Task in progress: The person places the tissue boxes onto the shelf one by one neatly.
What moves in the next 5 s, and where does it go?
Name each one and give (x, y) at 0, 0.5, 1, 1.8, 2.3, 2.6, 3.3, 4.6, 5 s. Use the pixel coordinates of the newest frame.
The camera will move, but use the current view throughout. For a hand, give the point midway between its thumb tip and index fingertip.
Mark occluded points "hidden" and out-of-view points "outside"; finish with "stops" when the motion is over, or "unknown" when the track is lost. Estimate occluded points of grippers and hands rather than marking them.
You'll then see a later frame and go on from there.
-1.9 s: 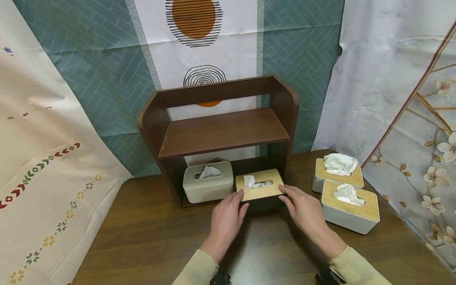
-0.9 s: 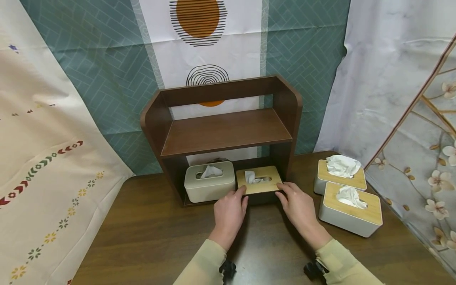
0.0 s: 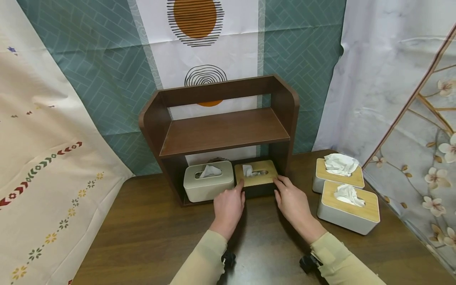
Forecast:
left hand: (241, 186) (241, 186) (241, 186) (247, 188) (260, 189) (268, 190) (286, 193) (315, 197) (320, 198)
right hand: (272, 185) (272, 185) (272, 185) (276, 189) (289, 193) (300, 194) (324, 196) (356, 205) (363, 210)

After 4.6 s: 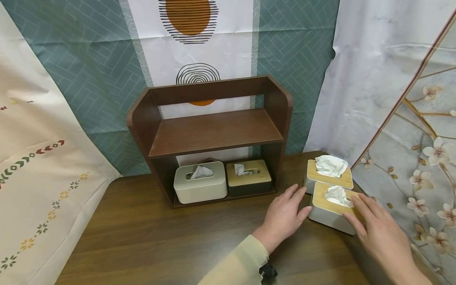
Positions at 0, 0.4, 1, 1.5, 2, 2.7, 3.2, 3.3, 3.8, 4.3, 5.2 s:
white tissue box with wooden lid: (337, 207) (337, 207) (337, 207) (337, 207) (337, 207) (332, 204) (323, 202) (321, 202) (314, 199) (302, 197) (272, 183)
left hand: (307, 198) (311, 199) (315, 201) (317, 203) (317, 204) (312, 201) (303, 200) (302, 200) (295, 198) (282, 196) (250, 187)
right hand: (346, 206) (352, 211) (354, 212) (354, 213) (352, 213) (347, 210) (338, 207) (337, 207) (329, 204) (318, 200) (290, 188)

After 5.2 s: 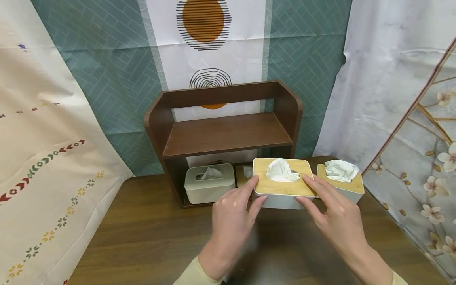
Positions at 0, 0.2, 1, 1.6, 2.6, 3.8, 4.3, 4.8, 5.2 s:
white tissue box with wooden lid: (283, 183) (275, 177) (245, 157) (222, 142) (198, 131) (191, 130) stops
left hand: (261, 188) (253, 184) (222, 166) (196, 150) (174, 133) (169, 131) (168, 131) (168, 131) (171, 136)
right hand: (300, 189) (293, 184) (262, 162) (238, 145) (210, 126) (201, 124) (201, 124) (201, 124) (204, 126)

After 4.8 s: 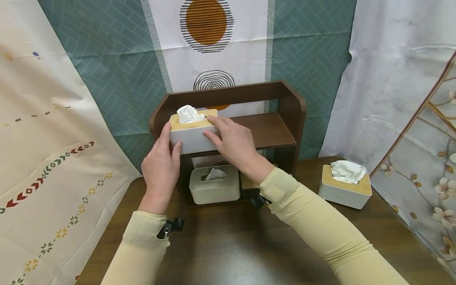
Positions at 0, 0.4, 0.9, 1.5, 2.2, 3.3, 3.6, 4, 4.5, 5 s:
left hand: (172, 132) (174, 138) (183, 152) (204, 166) (240, 178) (285, 192) (291, 194) (299, 197) (308, 197) (314, 197)
right hand: (204, 125) (206, 127) (219, 143) (238, 166) (274, 178) (317, 186) (326, 188) (338, 189) (351, 189) (357, 191)

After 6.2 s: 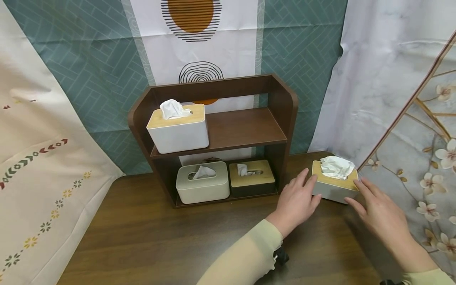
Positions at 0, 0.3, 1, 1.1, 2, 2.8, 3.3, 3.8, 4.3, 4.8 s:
grey-white tissue box with wooden lid: (334, 180) (334, 180) (334, 180) (334, 180) (334, 181) (332, 185) (329, 189) (327, 194) (325, 198) (324, 200)
left hand: (317, 185) (317, 184) (319, 185) (318, 185) (317, 187) (316, 192) (312, 197) (308, 200) (306, 204) (306, 205)
right hand: (348, 190) (349, 191) (345, 191) (345, 191) (344, 191) (343, 195) (340, 201) (338, 206) (336, 209) (336, 210)

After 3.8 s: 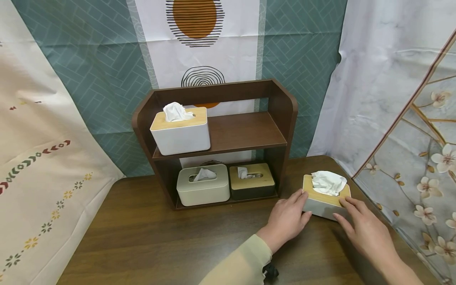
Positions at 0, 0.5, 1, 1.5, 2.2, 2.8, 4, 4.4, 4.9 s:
grey-white tissue box with wooden lid: (326, 196) (324, 200) (323, 201) (323, 202) (324, 202) (325, 203) (323, 200) (317, 198) (308, 194)
left hand: (308, 203) (305, 207) (306, 208) (308, 206) (308, 205) (309, 205) (306, 201) (299, 202) (289, 199)

